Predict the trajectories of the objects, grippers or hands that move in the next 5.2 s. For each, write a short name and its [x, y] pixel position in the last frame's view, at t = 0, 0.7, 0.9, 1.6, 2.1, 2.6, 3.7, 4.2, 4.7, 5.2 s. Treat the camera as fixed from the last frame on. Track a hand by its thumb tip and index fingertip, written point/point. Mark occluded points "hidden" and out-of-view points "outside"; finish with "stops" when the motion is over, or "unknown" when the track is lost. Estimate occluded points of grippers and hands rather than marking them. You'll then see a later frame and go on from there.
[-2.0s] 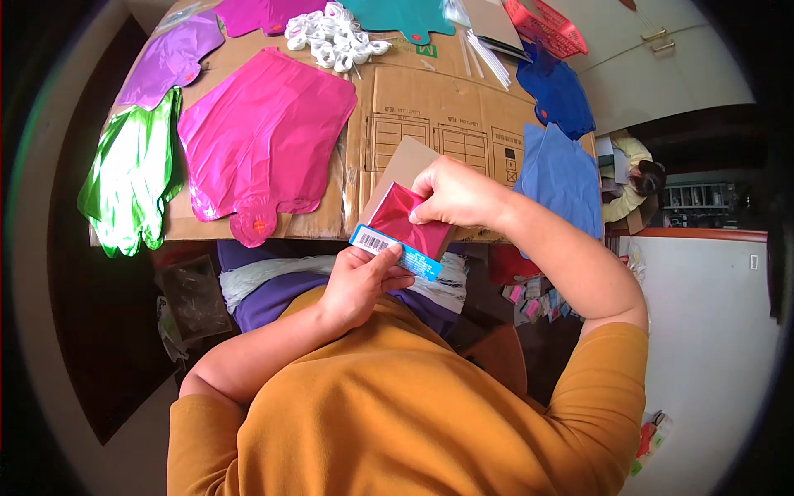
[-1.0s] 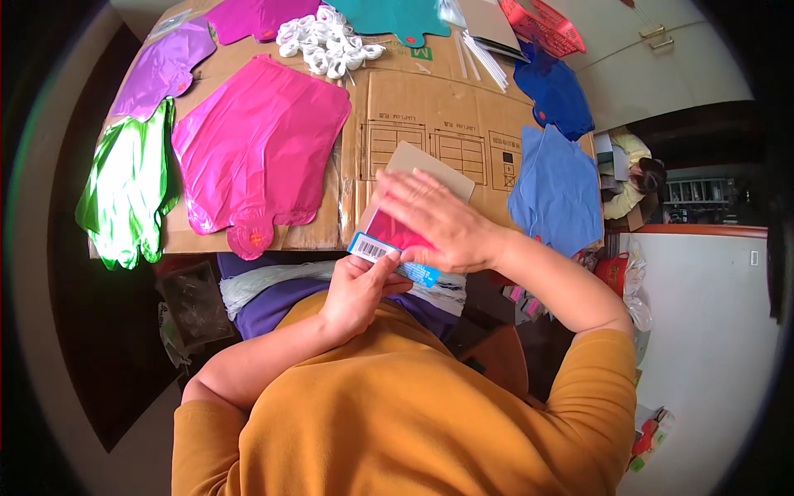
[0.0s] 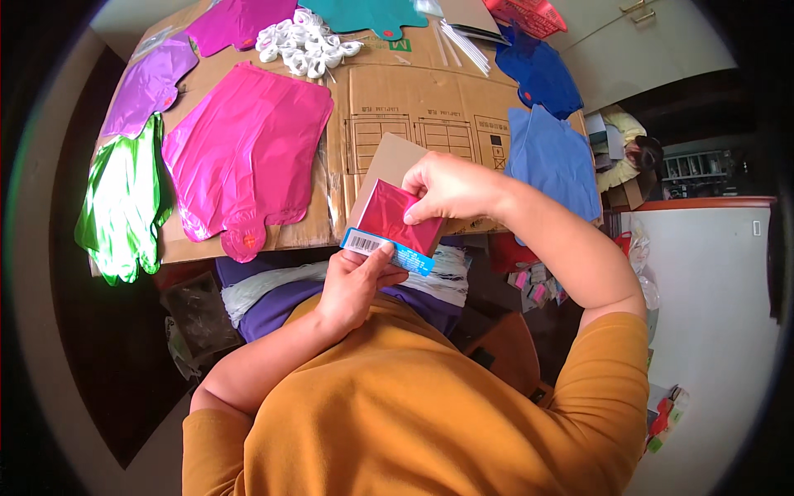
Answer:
right hand: [411, 219]/[414, 209] [403, 212]/[413, 187] [398, 207]/[414, 174] [399, 216]/[396, 206] [398, 211]/[402, 210] [399, 204]/[409, 200] [402, 205]/[405, 195] [389, 262]/[356, 209] [406, 212]/[392, 189] [404, 211]/[400, 184]

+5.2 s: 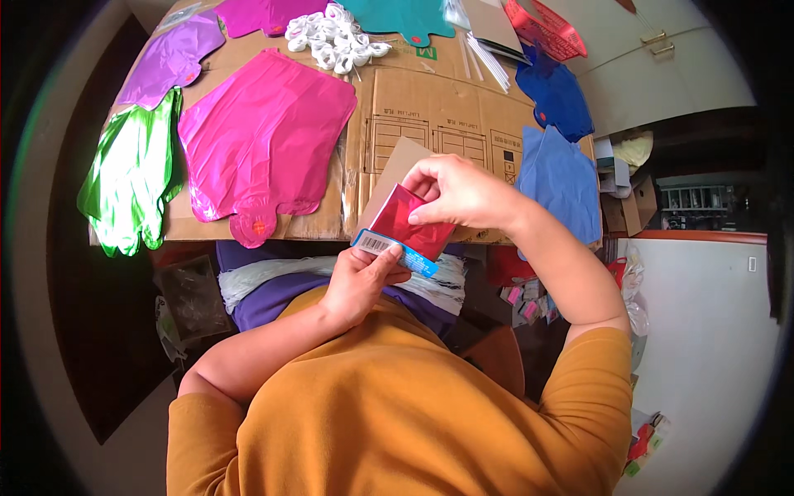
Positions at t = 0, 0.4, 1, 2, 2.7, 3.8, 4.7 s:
cardboard card with folded pink balloon and blue barcode label: [404, 210] [405, 209] [406, 208] [416, 198] [415, 205] [387, 163] [384, 226]
left hand: [396, 246]/[407, 250] [395, 246]/[406, 249] [396, 245]/[407, 248] [383, 239]/[396, 244] [387, 249]/[397, 251] [355, 205]/[365, 217] [344, 272]/[360, 280]
right hand: [415, 215]/[413, 188] [415, 225]/[417, 213] [408, 219]/[413, 205] [393, 264]/[361, 202] [404, 230]/[375, 177] outside [423, 33]/[428, 40]

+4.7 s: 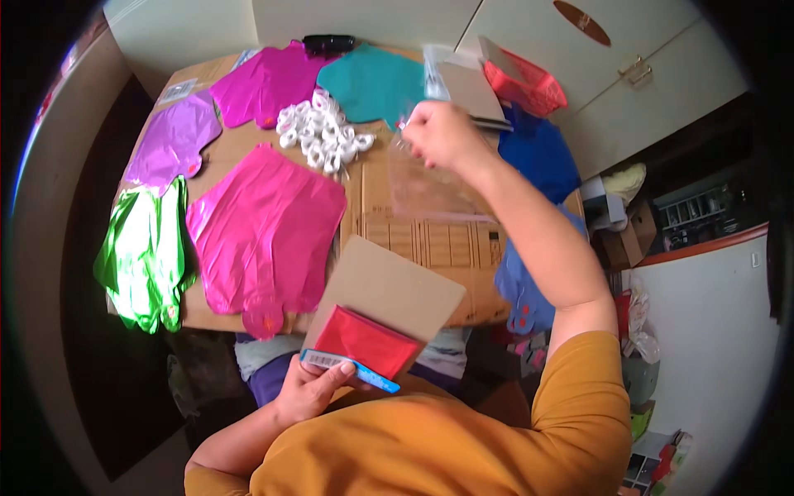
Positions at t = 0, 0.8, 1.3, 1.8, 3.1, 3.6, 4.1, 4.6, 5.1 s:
cardboard card with folded pink balloon and blue barcode label: [378, 320] [364, 322] [379, 316] [399, 332] [405, 335] [407, 337] [394, 335] [390, 330] [383, 331]
clear plastic bag with printed text: [437, 184] [394, 244] [394, 244] [394, 244] [400, 241] [402, 260] [394, 295] [394, 300] [379, 304]
left hand: [346, 362]/[360, 367] [345, 363]/[358, 365] [360, 352]/[371, 351] [371, 364]/[380, 368] [362, 267]/[371, 262] [365, 299]/[376, 291] [366, 339]/[368, 333] [394, 341]/[399, 330] [334, 365]/[340, 357]
right hand: [403, 124]/[409, 132] [422, 317]/[423, 328] [380, 349]/[374, 343] [406, 359]/[401, 361] [434, 350]/[427, 348] [422, 355]/[421, 361] [406, 355]/[403, 354] [401, 352]/[401, 349] [401, 346]/[400, 337]

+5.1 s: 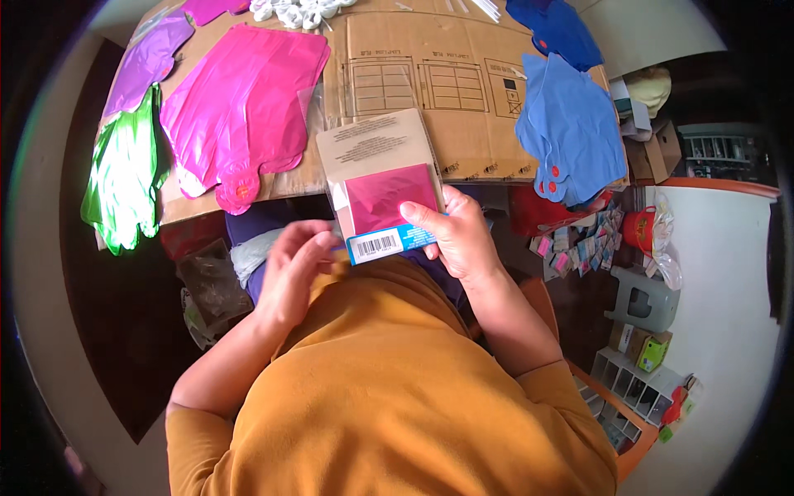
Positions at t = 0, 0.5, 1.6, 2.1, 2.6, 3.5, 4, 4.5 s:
cardboard card with folded pink balloon and blue barcode label: [382, 187] [378, 181] [377, 158] [380, 157] [394, 162] [391, 147] [387, 146] [383, 136]
clear plastic bag with printed text: [371, 143] [365, 140] [370, 128] [374, 133] [393, 146] [390, 145] [387, 150] [382, 139]
left hand: [323, 234]/[332, 226] [367, 198]/[375, 196] [378, 207]/[395, 194] [357, 209]/[370, 204] [361, 207]/[373, 207] [369, 208]/[373, 206] [371, 207]/[377, 213] [376, 142]/[377, 119]
right hand: [405, 203]/[405, 197] [414, 213]/[453, 183] [409, 216]/[404, 194] [412, 217]/[409, 200] [432, 196]/[426, 204] [425, 195]/[425, 209] [424, 201]/[415, 199] [419, 192]/[413, 199]

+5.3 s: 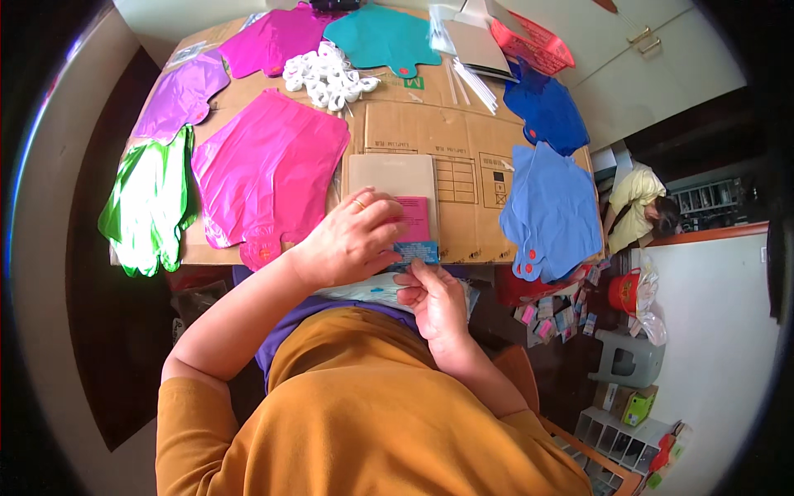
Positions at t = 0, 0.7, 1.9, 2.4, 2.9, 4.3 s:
cardboard card with folded pink balloon and blue barcode label: [393, 210] [393, 208] [390, 204] [385, 216] [383, 242] [369, 326]
clear plastic bag with printed text: [393, 212] [393, 210] [390, 206] [385, 220] [383, 245] [369, 326]
small white ribbon coil: hidden hidden [412, 91] [406, 111] stops
left hand: [390, 257]/[407, 229] [409, 268]/[434, 228] [393, 261]/[413, 236] [359, 292]/[364, 280] [369, 297]/[376, 295] [358, 336]/[360, 311]
right hand: [420, 260]/[414, 268] [434, 269]/[422, 276] [419, 92]/[417, 91] [460, 241]/[470, 241] [422, 283]/[417, 290] [413, 325]/[413, 315]

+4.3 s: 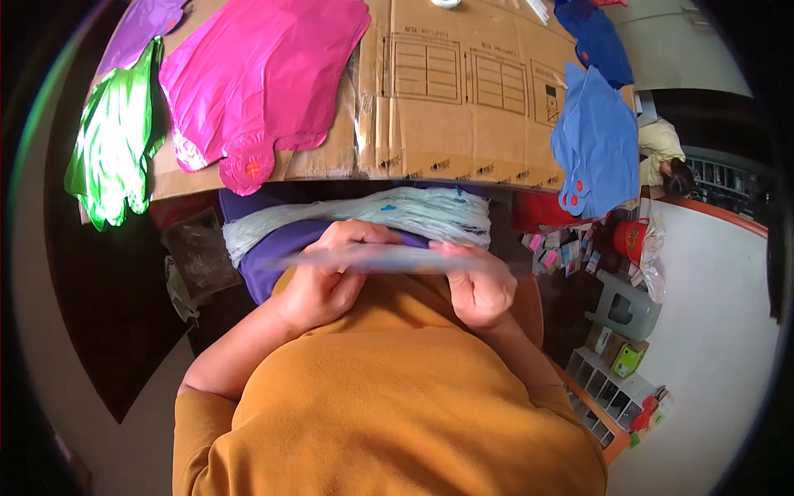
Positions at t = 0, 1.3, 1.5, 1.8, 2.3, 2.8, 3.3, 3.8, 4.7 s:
cardboard card with folded pink balloon and blue barcode label: [391, 258] [440, 88] [439, 91] [440, 93] [444, 98] [443, 98] [452, 103] stops
clear plastic bag with printed text: [391, 258] [439, 91] [439, 94] [440, 96] [444, 102] [442, 102] [449, 107] [447, 105] [453, 109]
thin white plastic straw: hidden outside outside [543, 184] [537, 178] [508, 105] [523, 122] stops
thin clear adhesive backing strip: hidden hidden hidden hidden hidden hidden hidden [468, 181] [433, 285]
left hand: [376, 271]/[380, 239] [425, 155]/[433, 137] [431, 163]/[441, 143] [430, 152]/[440, 137] [435, 157]/[445, 146] [428, 160]/[442, 149] [423, 165]/[454, 155] [420, 161]/[451, 153] [425, 163]/[446, 153]
right hand: [444, 257]/[446, 245] outside/[509, 3] [524, 34]/[531, 36] [540, 214]/[550, 211] [516, 209]/[528, 210] [498, 149]/[508, 142] [502, 185]/[509, 174] [500, 185]/[510, 184] [479, 289]/[484, 288]

